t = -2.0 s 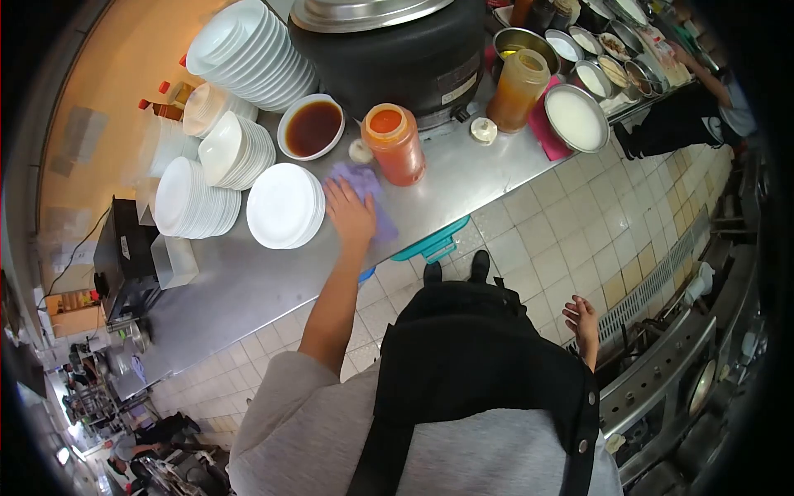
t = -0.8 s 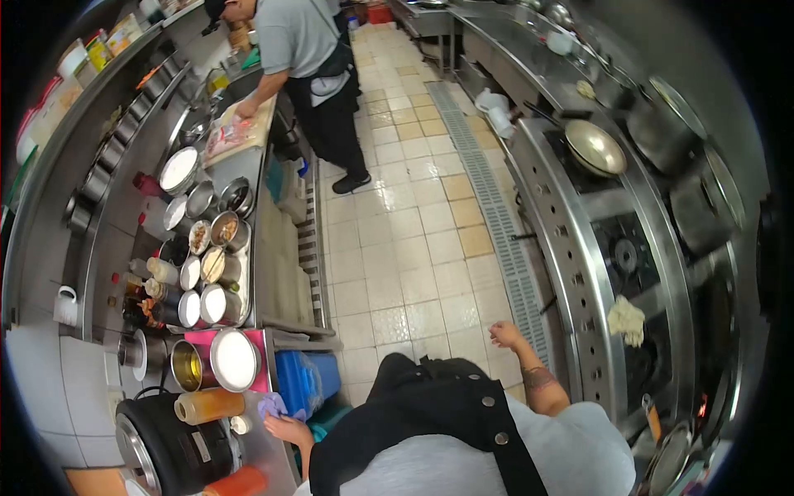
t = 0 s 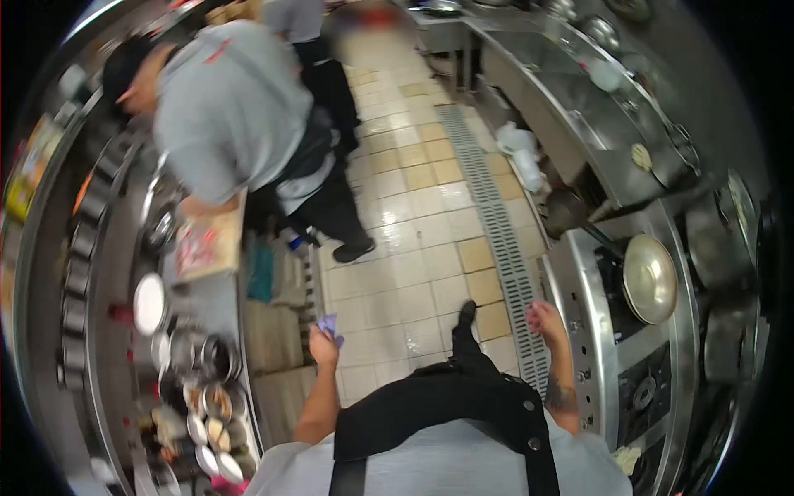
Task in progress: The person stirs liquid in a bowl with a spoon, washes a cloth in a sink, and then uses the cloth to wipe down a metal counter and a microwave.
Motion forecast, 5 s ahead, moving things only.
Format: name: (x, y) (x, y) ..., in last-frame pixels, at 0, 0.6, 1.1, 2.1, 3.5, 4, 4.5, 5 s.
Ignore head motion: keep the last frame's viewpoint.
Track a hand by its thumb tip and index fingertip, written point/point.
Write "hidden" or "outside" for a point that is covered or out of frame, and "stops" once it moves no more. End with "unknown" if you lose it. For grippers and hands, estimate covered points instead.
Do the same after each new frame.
purple cloth with pink mark: (329, 327) (406, 169) (449, 89) (621, 108) (611, 88) (623, 93) (613, 107) (616, 97)
left hand: (326, 327)/(322, 329) (391, 237)/(385, 244) (445, 75)/(443, 82) (623, 104)/(621, 106) (617, 92)/(618, 99) (622, 98)/(623, 100) (624, 104)/(618, 106) (627, 89)/(622, 97)
right hand: (533, 303)/(530, 307) (560, 98)/(557, 102) (625, 99)/(619, 106) (628, 92)/(632, 94) (626, 81)/(620, 85) (619, 73)/(618, 79) (624, 110)/(635, 109) (616, 103)/(621, 105)

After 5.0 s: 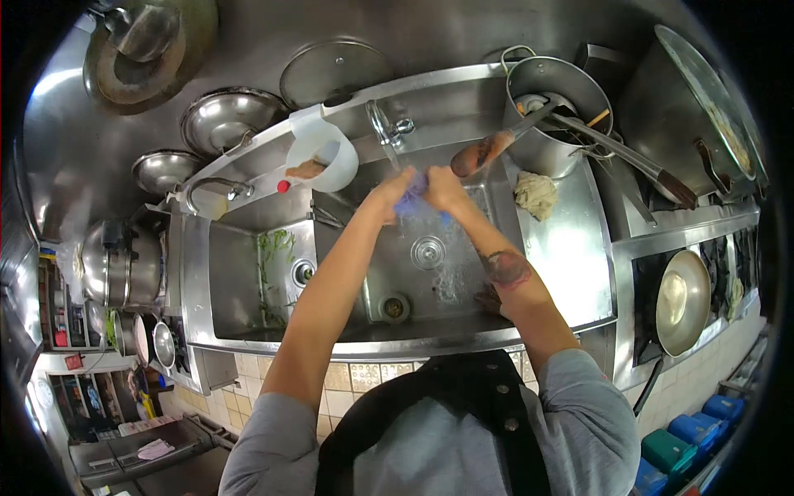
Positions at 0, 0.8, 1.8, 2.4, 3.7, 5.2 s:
purple cloth with pink mark: (414, 195) (413, 183) (398, 188) (408, 175) hidden hidden
left hand: (412, 162)/(416, 178) (428, 187)/(434, 182) (385, 194)/(416, 199) (402, 163)/(416, 163) (432, 222)/(434, 226) (514, 323)/(515, 316)
right hand: (422, 195)/(423, 178) (399, 167)/(387, 163) (383, 184)/(383, 168) (398, 131)/(404, 121) (398, 197)/(397, 188) (504, 305)/(503, 299)

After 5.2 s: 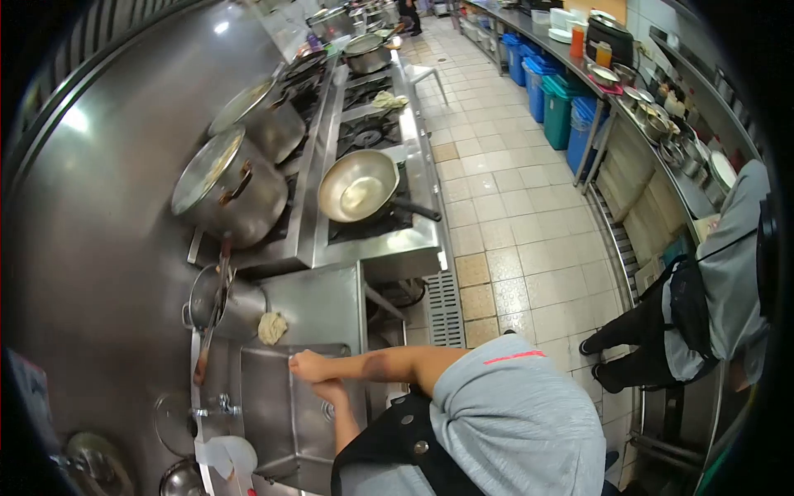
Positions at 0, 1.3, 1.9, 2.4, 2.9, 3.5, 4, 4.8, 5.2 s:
purple cloth with pink mark: hidden (536, 92) (529, 55) (532, 24) (547, 39) (539, 25) (546, 29) (541, 23) (511, 10)
left hand: (323, 365)/(320, 363) (557, 86)/(557, 83) (541, 43)/(534, 39) (505, 35)/(506, 38) (500, 30)/(501, 33) (468, 51)/(468, 54) (457, 29)/(457, 31) (477, 23)/(478, 24) (504, 3)/(505, 2)
right hand: (297, 374)/(298, 373) (545, 96)/(540, 98) (539, 60)/(532, 61) (531, 18)/(539, 25) (541, 38)/(549, 37) (535, 24)/(537, 24) (544, 29)/(549, 28) (537, 23)/(542, 24) (513, 11)/(514, 10)

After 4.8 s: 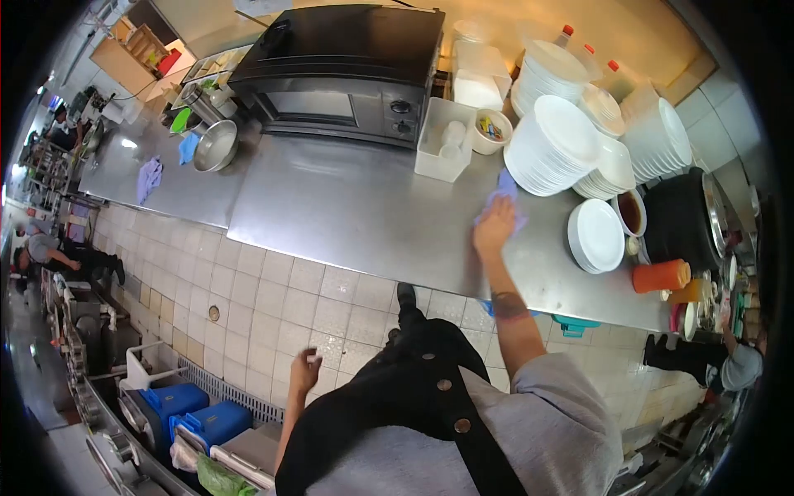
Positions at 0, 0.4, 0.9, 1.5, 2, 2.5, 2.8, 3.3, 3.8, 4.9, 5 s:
purple cloth with pink mark: (501, 205) (367, 233) (334, 173) (274, 157) (187, 175) (150, 212) (154, 184) (113, 168) (143, 248) (167, 177) (159, 172)
purple cloth: (149, 177) (149, 177) (149, 177) (149, 177) (149, 177) (149, 177) (149, 177) (128, 170) (105, 191) (93, 171) (93, 170)
left hand: (319, 358)/(313, 351) (323, 235)/(314, 217) (284, 266)/(270, 253) (198, 313)/(191, 311) (176, 301)/(173, 298) (122, 243)/(122, 243) (134, 196)/(136, 200) (120, 178)/(122, 174) (92, 178)/(95, 176) (75, 176)/(78, 174) (74, 175)/(77, 173)
right hand: (487, 209)/(498, 197) (373, 225)/(366, 212) (328, 191)/(328, 171) (265, 179)/(271, 157) (178, 191)/(182, 171) (148, 206)/(149, 200) (157, 193)/(154, 189) (113, 165)/(115, 157) (144, 236)/(149, 234) (167, 180)/(166, 169) (156, 178)/(154, 167)

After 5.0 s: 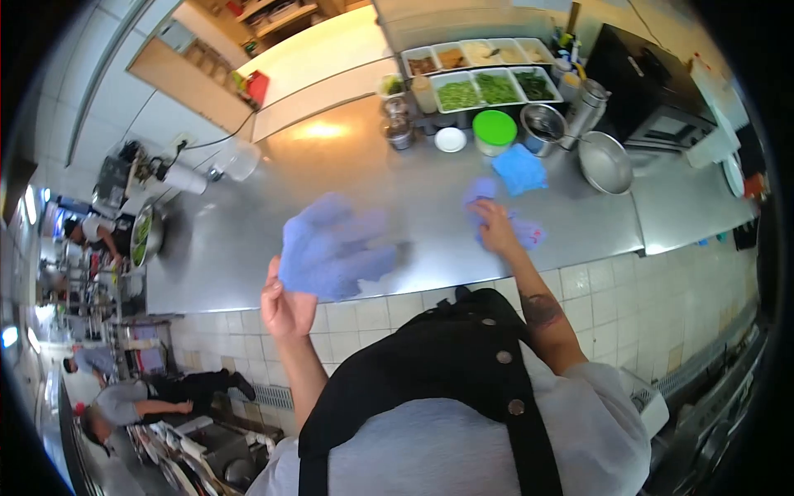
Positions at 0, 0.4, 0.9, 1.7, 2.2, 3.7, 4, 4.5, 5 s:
purple cloth with pink mark: (499, 215) (571, 286) (551, 239) (401, 252) (376, 343) (560, 233) (554, 230) (544, 222) (534, 219)
purple cloth: (329, 250) (336, 251) (302, 313) (268, 340) (268, 376) (436, 195) (431, 193) (433, 197) (418, 196)
left hand: (277, 283)/(283, 273) (295, 265)/(302, 257) (279, 301)/(292, 294) (233, 386)/(234, 378) (241, 402)/(245, 398) (426, 218)/(424, 209) (467, 217)/(456, 202) (432, 183)/(424, 154) (399, 196)/(393, 198)
right hand: (484, 226)/(469, 209) (563, 285)/(567, 275) (566, 229)/(552, 217) (409, 233)/(391, 230) (371, 331)/(363, 336) (576, 240)/(571, 224) (570, 241)/(565, 227) (556, 230)/(553, 214) (421, 242)/(410, 227)

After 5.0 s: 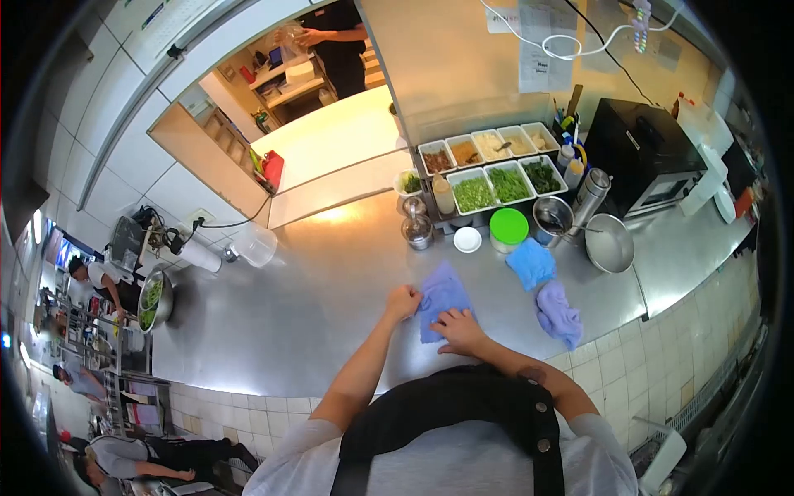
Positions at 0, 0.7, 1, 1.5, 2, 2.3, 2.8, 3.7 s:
purple cloth with pink mark: (558, 312) (558, 312) (558, 312) (558, 312) (538, 321) (523, 344) (596, 290) (676, 253)
purple cloth: (443, 301) (397, 280) (426, 329) (434, 321) (429, 309) (448, 318) (531, 316) (653, 282)
left hand: (420, 296)/(414, 297) (368, 288)/(361, 262) (388, 383)/(397, 372) (406, 311)/(402, 305) (435, 323)/(432, 296) (444, 337)/(441, 309) (503, 326)/(501, 298) (668, 283)/(672, 273)
right hand: (445, 343)/(434, 330) (477, 260)/(470, 257) (492, 355)/(483, 353) (482, 296)/(488, 277) (517, 333)/(517, 315) (511, 361)/(509, 344) (578, 302)/(581, 280) (663, 272)/(667, 254)

